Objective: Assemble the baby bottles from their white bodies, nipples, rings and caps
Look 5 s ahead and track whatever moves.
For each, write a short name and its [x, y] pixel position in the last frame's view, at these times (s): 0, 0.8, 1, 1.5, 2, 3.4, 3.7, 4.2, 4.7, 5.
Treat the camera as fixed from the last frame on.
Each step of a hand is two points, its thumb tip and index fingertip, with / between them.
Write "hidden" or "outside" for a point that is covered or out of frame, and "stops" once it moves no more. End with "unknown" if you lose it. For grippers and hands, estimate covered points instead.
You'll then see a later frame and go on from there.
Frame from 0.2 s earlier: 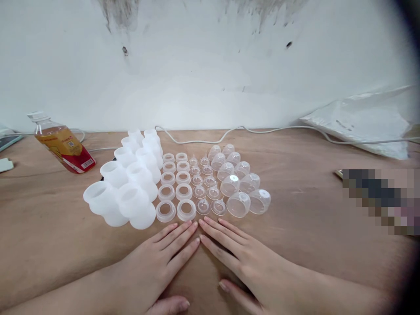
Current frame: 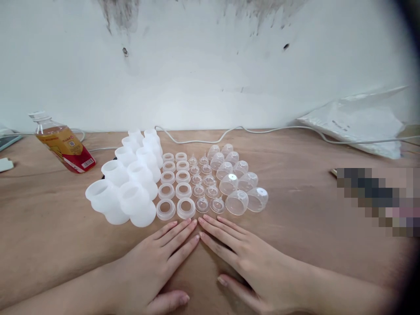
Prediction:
translucent white screw ring: [186, 208] [187, 219] [194, 207] [195, 196] [203, 201] [204, 209] [206, 213] [204, 201] [204, 195] [205, 199]
clear silicone nipple: [202, 205] [201, 202] [207, 186] [214, 189] [208, 198] [204, 207] [206, 211] [205, 198] [204, 188] [205, 190]
right hand: [224, 279]/[197, 235] [209, 201]/[206, 205] [218, 189]/[212, 189] [216, 191]/[209, 191] [212, 200]/[196, 184] [203, 206]/[199, 203] [208, 206]/[203, 209] [209, 196]/[203, 199] [214, 200]/[209, 189] [218, 201]/[212, 197]

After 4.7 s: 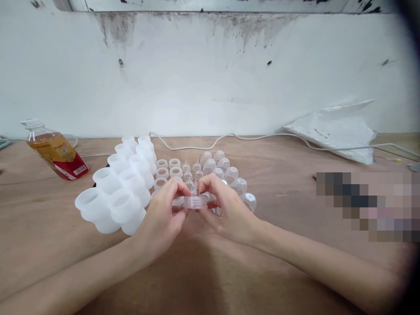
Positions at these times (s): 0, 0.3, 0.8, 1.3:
left hand: [187, 204]/[190, 199] [187, 203]/[185, 209] [192, 201]/[185, 201] [195, 192]/[190, 198]
right hand: [204, 206]/[199, 196] [208, 207]/[201, 204] [203, 200]/[200, 196] [195, 194]/[198, 196]

